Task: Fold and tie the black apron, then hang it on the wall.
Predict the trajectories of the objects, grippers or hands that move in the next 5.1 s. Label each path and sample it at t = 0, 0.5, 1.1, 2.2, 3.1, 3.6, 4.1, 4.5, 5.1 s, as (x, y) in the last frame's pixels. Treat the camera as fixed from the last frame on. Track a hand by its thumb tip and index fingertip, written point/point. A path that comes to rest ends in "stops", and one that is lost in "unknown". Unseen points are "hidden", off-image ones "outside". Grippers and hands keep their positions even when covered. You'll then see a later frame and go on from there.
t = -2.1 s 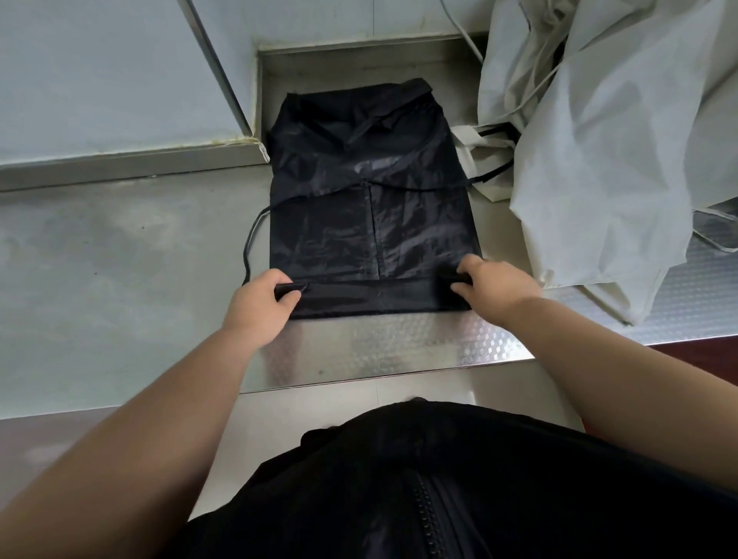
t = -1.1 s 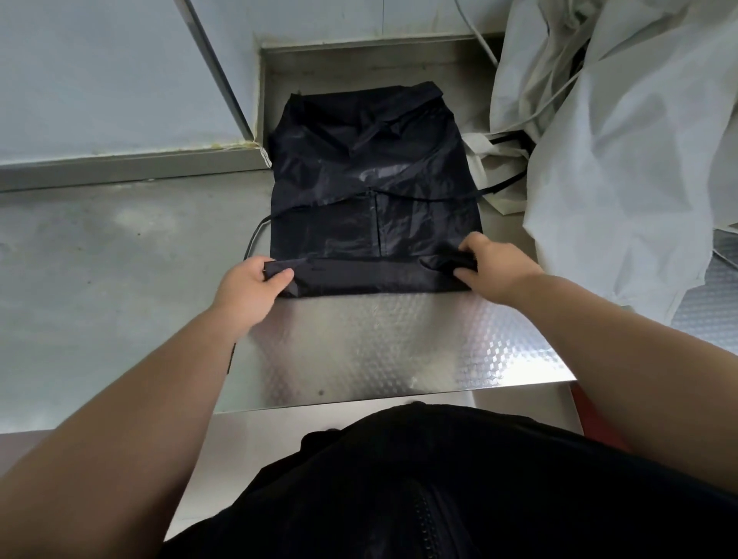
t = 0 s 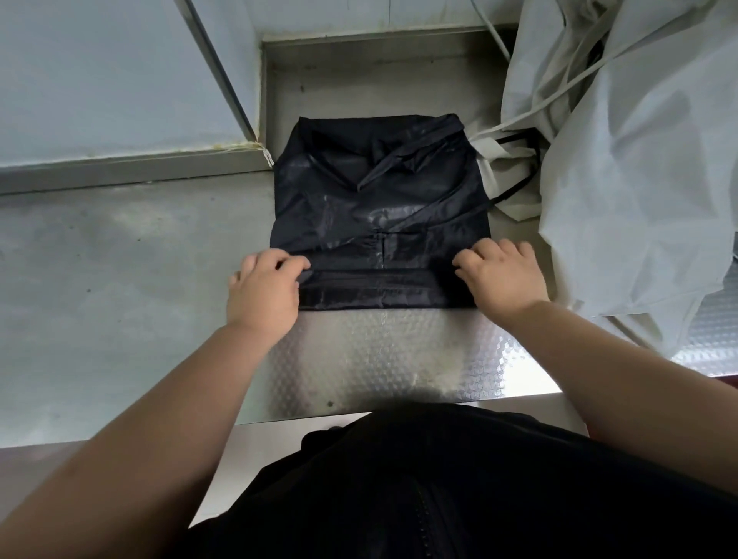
black apron: (381, 214) (375, 224) (318, 291) (310, 290) (314, 270) (311, 273) (314, 258) (312, 255) (327, 288)
left hand: (287, 285)/(303, 264) (311, 306)/(318, 289) (240, 384)/(252, 368) (150, 306)/(151, 299) (216, 336)/(223, 313) (250, 355)/(252, 337) (235, 291)/(228, 282) (288, 335)/(267, 287) (281, 311)/(273, 269)
right hand: (457, 268)/(456, 257) (422, 305)/(430, 270) (377, 347)/(378, 309) (360, 316)/(384, 289) (387, 314)/(370, 287) (377, 327)/(392, 308) (387, 278)/(387, 264) (365, 306)/(377, 272) (385, 303)/(380, 270)

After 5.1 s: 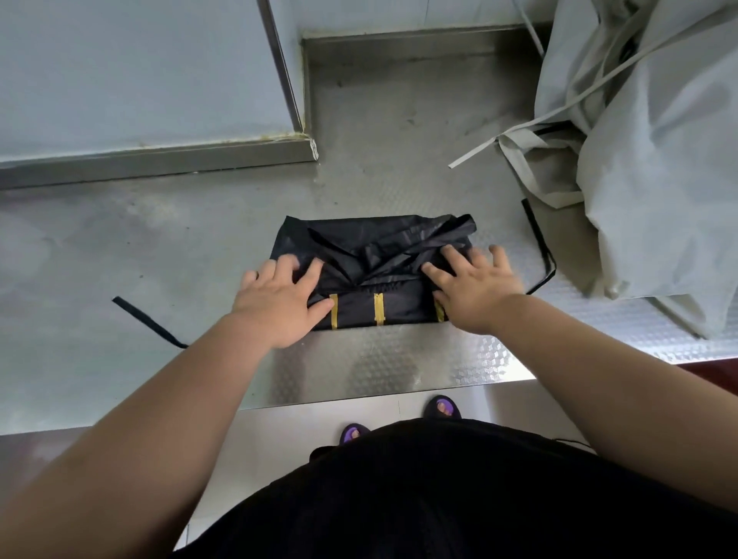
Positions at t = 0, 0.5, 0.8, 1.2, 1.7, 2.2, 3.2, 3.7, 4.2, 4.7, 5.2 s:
black apron: (375, 273) (394, 304) (401, 298) (404, 300) (396, 274) (393, 283) (394, 282) (387, 264) (385, 263) (394, 249) (394, 252)
left hand: (331, 295)/(320, 255) (359, 341)/(348, 299) (343, 306)/(336, 295) (329, 260)/(326, 246) (306, 174)/(294, 161) (330, 236)/(319, 206) (386, 370)/(354, 312) (333, 328)/(335, 318) (344, 309)/(343, 271) (338, 274)/(336, 271) (376, 300)/(349, 245)
right hand: (433, 287)/(424, 256) (443, 304)/(451, 282) (455, 258)/(462, 231) (450, 215)/(467, 225) (432, 116)/(461, 49) (418, 237)/(422, 208) (445, 360)/(435, 290) (459, 309)/(459, 305) (450, 286)/(431, 257) (447, 254)/(461, 256) (434, 280)/(429, 238)

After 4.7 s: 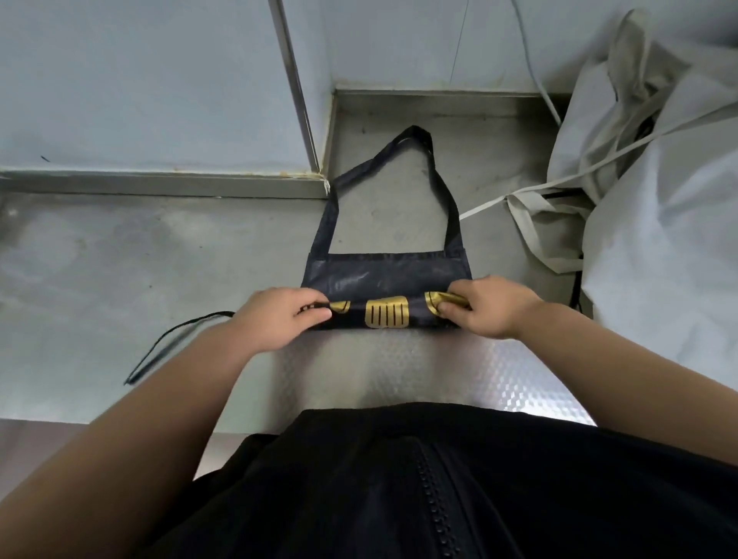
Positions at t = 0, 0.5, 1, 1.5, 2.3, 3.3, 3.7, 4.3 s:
black apron: (386, 293) (387, 295) (390, 290) (402, 288) (389, 289) (422, 292) (395, 293) (388, 295)
left hand: (328, 310)/(329, 306) (361, 341)/(345, 283) (349, 272)/(335, 272) (361, 259)/(338, 266) (308, 274)/(275, 285) (344, 297)/(365, 269) (349, 304)/(375, 274) (390, 274)/(388, 286)
right hand: (437, 305)/(452, 309) (421, 329)/(425, 286) (430, 291)/(439, 272) (456, 276)/(469, 278) (406, 294)/(411, 279) (468, 279)/(494, 303) (434, 298)/(425, 279) (394, 290)/(387, 284)

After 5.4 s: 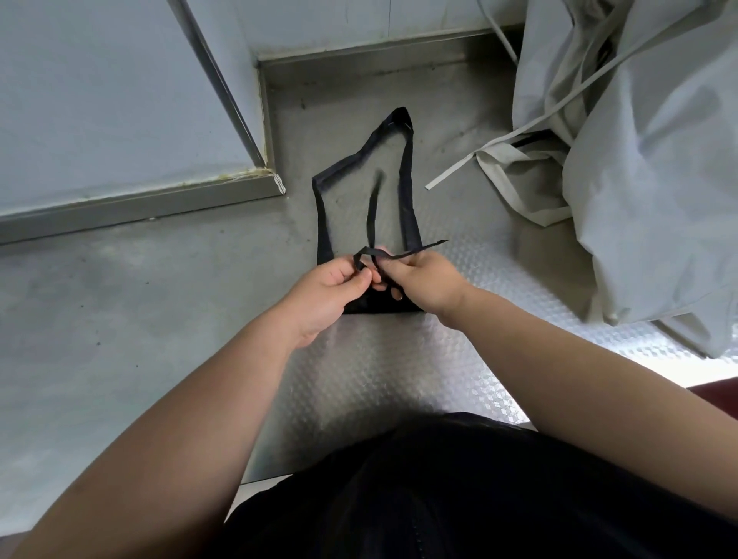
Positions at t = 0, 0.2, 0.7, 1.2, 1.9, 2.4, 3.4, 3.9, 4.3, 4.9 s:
black apron: (374, 295) (374, 294) (371, 294) (378, 289) (379, 291) (380, 294) (386, 293) (387, 286) (363, 274) (352, 279)
left hand: (369, 273)/(382, 276) (369, 272)/(378, 274) (363, 262)/(368, 274) (356, 258)/(368, 269) (302, 268)/(315, 292) (314, 280)/(271, 274) (344, 306)/(346, 282) (326, 248)/(333, 272) (354, 268)/(329, 264) (349, 275)/(339, 281)
right hand: (371, 253)/(377, 285) (377, 247)/(378, 283) (370, 292)/(383, 306) (390, 263)/(390, 244) (455, 285)/(446, 280) (426, 284)/(454, 276) (419, 346)/(435, 314) (412, 286)/(421, 286) (370, 288)/(395, 299) (349, 291)/(362, 305)

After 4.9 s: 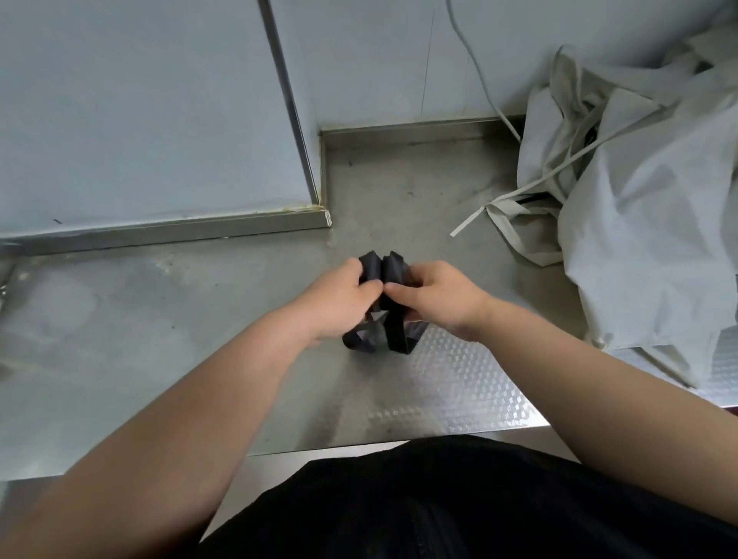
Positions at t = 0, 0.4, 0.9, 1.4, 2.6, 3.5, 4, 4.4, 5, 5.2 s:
black apron: (383, 282) (380, 319) (378, 326) (379, 328) (374, 326) (350, 340) (349, 341) (358, 339) (360, 334) (361, 334)
left hand: (381, 278)/(372, 285) (368, 314)/(355, 333) (367, 326)/(358, 338) (300, 361)/(301, 346) (361, 316)/(361, 299) (341, 312)/(349, 307) (345, 305)/(349, 308) (353, 313)/(358, 302) (341, 316)/(347, 308) (329, 318)/(336, 319)
right hand: (380, 290)/(389, 303) (384, 297)/(408, 322) (355, 347)/(372, 311) (382, 325)/(391, 329) (352, 340)/(359, 326) (344, 313)/(345, 294) (345, 321)/(374, 339) (367, 306)/(349, 291) (377, 297)/(376, 290) (400, 304)/(399, 297)

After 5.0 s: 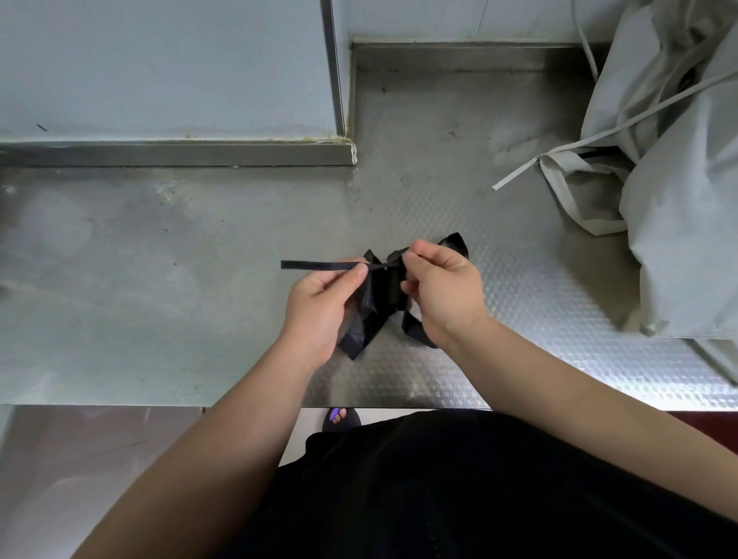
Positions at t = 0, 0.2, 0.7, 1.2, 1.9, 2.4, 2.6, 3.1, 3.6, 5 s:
black apron: (383, 294) (383, 293) (397, 292) (382, 312) (392, 317) (392, 308) (383, 307) (376, 262) (313, 167) (488, 247)
left hand: (363, 271)/(372, 264) (349, 272)/(357, 275) (378, 262)/(386, 262) (381, 272)/(394, 271) (379, 281)/(384, 272) (370, 279)/(365, 282) (346, 295)/(346, 298) (371, 262)/(364, 260) (318, 175)/(333, 165) (413, 158)/(424, 111)
right hand: (406, 254)/(406, 246) (430, 264)/(429, 256) (410, 253)/(407, 270) (392, 277)/(391, 276) (390, 275)/(389, 288) (410, 270)/(401, 274) (428, 271)/(420, 280) (406, 276)/(420, 227) (337, 334)/(329, 241) (383, 50)/(365, 53)

